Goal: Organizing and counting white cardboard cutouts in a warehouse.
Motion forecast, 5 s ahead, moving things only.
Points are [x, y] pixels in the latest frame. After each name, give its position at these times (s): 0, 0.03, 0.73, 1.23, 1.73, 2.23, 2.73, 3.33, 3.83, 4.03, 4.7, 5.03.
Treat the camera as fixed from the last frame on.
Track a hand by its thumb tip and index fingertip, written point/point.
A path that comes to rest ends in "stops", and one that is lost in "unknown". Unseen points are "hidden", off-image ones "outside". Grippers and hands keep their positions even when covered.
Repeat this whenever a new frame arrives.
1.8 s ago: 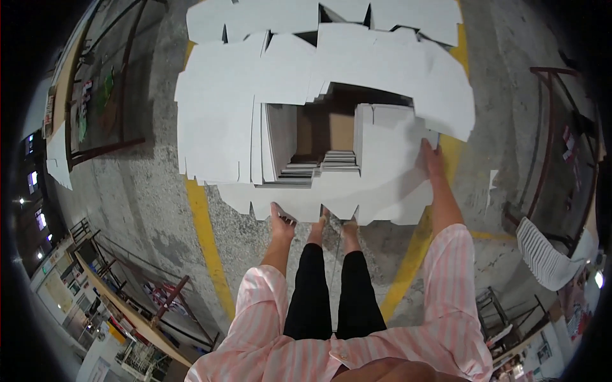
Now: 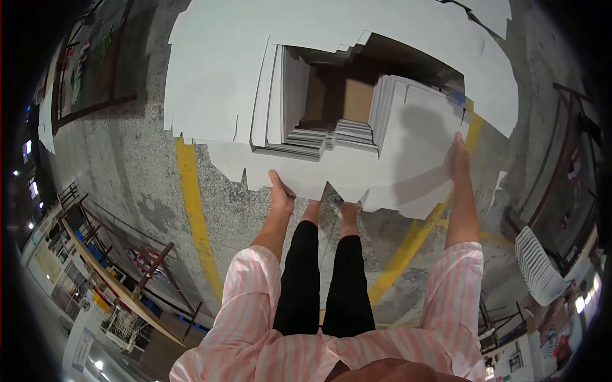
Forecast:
stack of white cardboard cutouts: [373, 175] [373, 175] [375, 177] [359, 200] [351, 205] [339, 247] [268, 283] [171, 302] [132, 313] [126, 317] [138, 277] [130, 266]
left hand: [270, 172]/[284, 169] [270, 172]/[285, 168] [269, 173]/[283, 167] [260, 183]/[273, 175] [257, 189]/[269, 182] [233, 236]/[249, 221] [211, 298]/[216, 278] [176, 337]/[173, 321] [146, 365]/[144, 353] [144, 375]/[142, 366] unknown
right hand: [460, 136]/[454, 138] [460, 135]/[454, 137] [476, 141]/[460, 138] [456, 186]/[446, 180] [450, 199]/[437, 190] [485, 190]/[471, 171] [170, 130]/[171, 129] [117, 204]/[125, 197] [109, 209]/[117, 206] [104, 209]/[112, 208] [84, 217]/[90, 214] [80, 215]/[85, 212]

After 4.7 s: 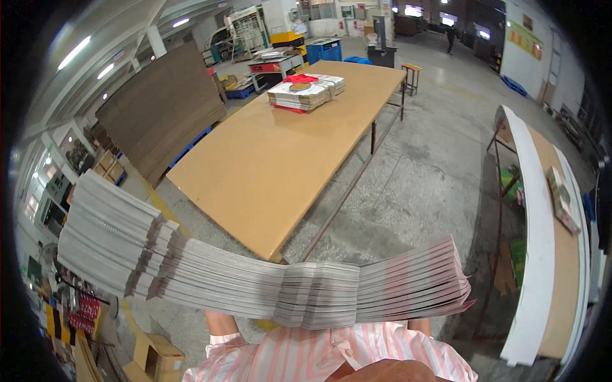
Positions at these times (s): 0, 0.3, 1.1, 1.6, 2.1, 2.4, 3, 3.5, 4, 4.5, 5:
stack of white cardboard cutouts: [301, 294] [317, 255] [318, 190] [308, 183] [305, 182] [300, 177] [302, 179] [303, 178] [294, 179] stops
stack of white cardboard cutouts: hidden hidden hidden hidden hidden hidden hidden hidden [291, 114] [316, 94] [371, 82]
right hand: [435, 285]/[427, 284] [437, 233]/[431, 238] [323, 144]/[326, 150] [314, 133]/[317, 135] [312, 145]/[314, 144] [311, 147]/[314, 145] [312, 144]/[314, 143] [308, 139]/[312, 144] [326, 121]/[329, 117] [342, 124]/[346, 124] [398, 115]/[399, 116]

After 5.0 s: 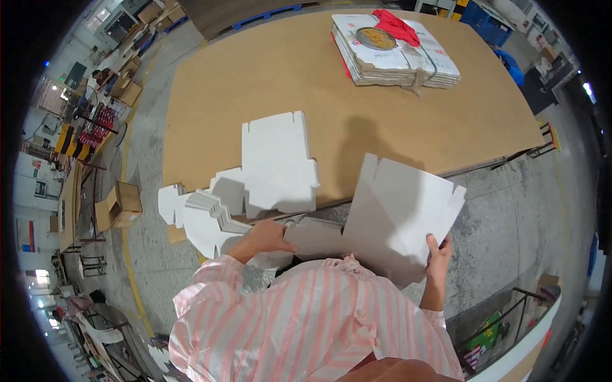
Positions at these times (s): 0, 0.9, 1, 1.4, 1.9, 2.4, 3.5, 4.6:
stack of white cardboard cutouts: [359, 234] [470, 169] [472, 158] [479, 137] [501, 104] [508, 87] [501, 92] [501, 92]
left hand: [295, 251]/[279, 239] [406, 178]/[389, 166] [411, 171]/[392, 161] [441, 157]/[426, 155] [485, 121]/[476, 123] [496, 104]/[490, 100] [400, 259]/[394, 260] [242, 220]/[241, 221]
right hand: [431, 236]/[436, 230] [499, 185]/[500, 187] [501, 173]/[501, 176] [497, 130]/[495, 132] [500, 114]/[499, 110] [500, 148]/[498, 148] [340, 178]/[340, 181] [327, 178]/[330, 182]

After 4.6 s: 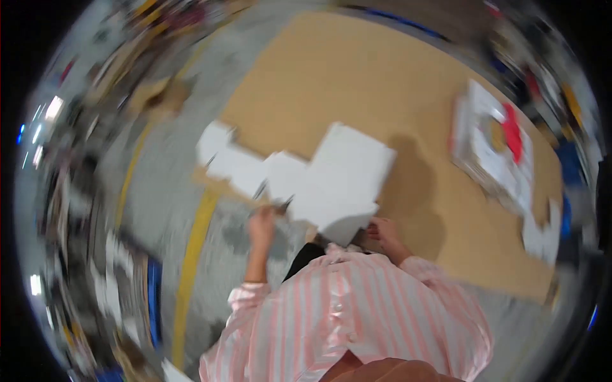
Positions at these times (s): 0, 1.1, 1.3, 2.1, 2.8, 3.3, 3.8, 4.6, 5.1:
stack of white cardboard cutouts: [314, 181] [314, 181] [314, 181] [314, 181] [314, 181] [307, 195] [313, 192] [296, 196] [291, 201]
thin stack of white cardboard cutouts: hidden [299, 173] [308, 162] [506, 146] [505, 136] [485, 126] stops
left hand: [272, 214]/[270, 212] [220, 187]/[227, 186] [211, 175]/[221, 171] [440, 111]/[439, 110] [473, 130]/[470, 140] [270, 169]/[271, 167] [212, 148]/[208, 153] [197, 163]/[198, 165] [194, 179]/[197, 178]
right hand: [368, 219]/[368, 224] [354, 186]/[354, 176] [360, 186]/[360, 174] [536, 199]/[533, 194] [505, 173]/[510, 167] [454, 198]/[451, 196] [373, 233]/[375, 233] [368, 233]/[369, 234] [358, 240]/[357, 238]

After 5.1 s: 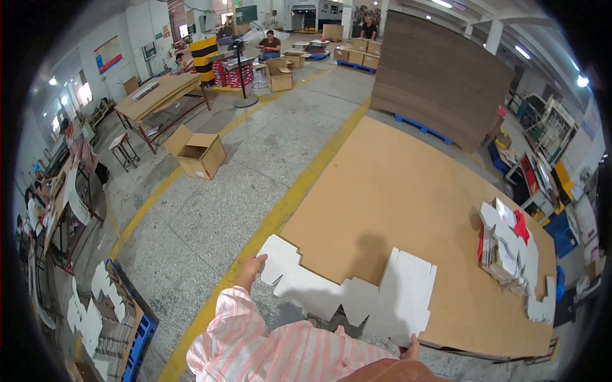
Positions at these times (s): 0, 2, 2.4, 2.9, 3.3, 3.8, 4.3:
stack of white cardboard cutouts: [371, 301] [372, 291] [380, 296] [369, 297] [373, 304] [381, 290] [379, 269]
left hand: [266, 256]/[265, 255] [281, 224]/[285, 227] [276, 237]/[278, 236] [271, 237]/[272, 236] [349, 246]/[349, 241] [402, 253]/[401, 263] [399, 266]/[398, 255]
right hand: [414, 336]/[409, 334] [434, 332]/[437, 330] [429, 335]/[430, 335] [418, 337]/[418, 337] [414, 342]/[409, 341] [414, 333]/[417, 333] [430, 324]/[442, 318]

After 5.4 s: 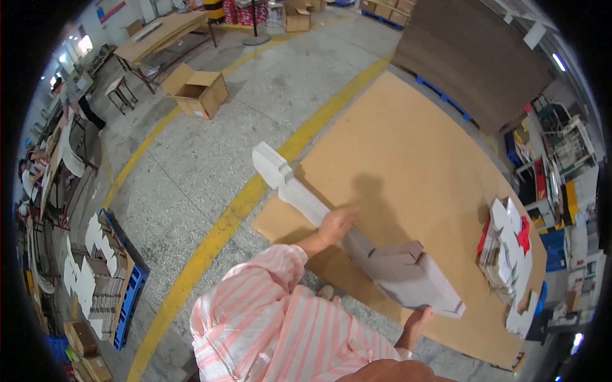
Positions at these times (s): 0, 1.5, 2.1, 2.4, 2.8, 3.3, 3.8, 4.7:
stack of white cardboard cutouts: [373, 256] [371, 266] [358, 266] [353, 265] stops
left hand: [354, 221]/[356, 209] [319, 252]/[314, 236] [324, 253]/[313, 243] [312, 209]/[310, 200] [302, 223]/[300, 217] [301, 224]/[300, 210] stops
right hand: [428, 307]/[428, 303] [452, 278]/[442, 277] [376, 286]/[393, 273] [376, 286]/[394, 272] [377, 272]/[396, 263] [371, 275]/[392, 266] stops

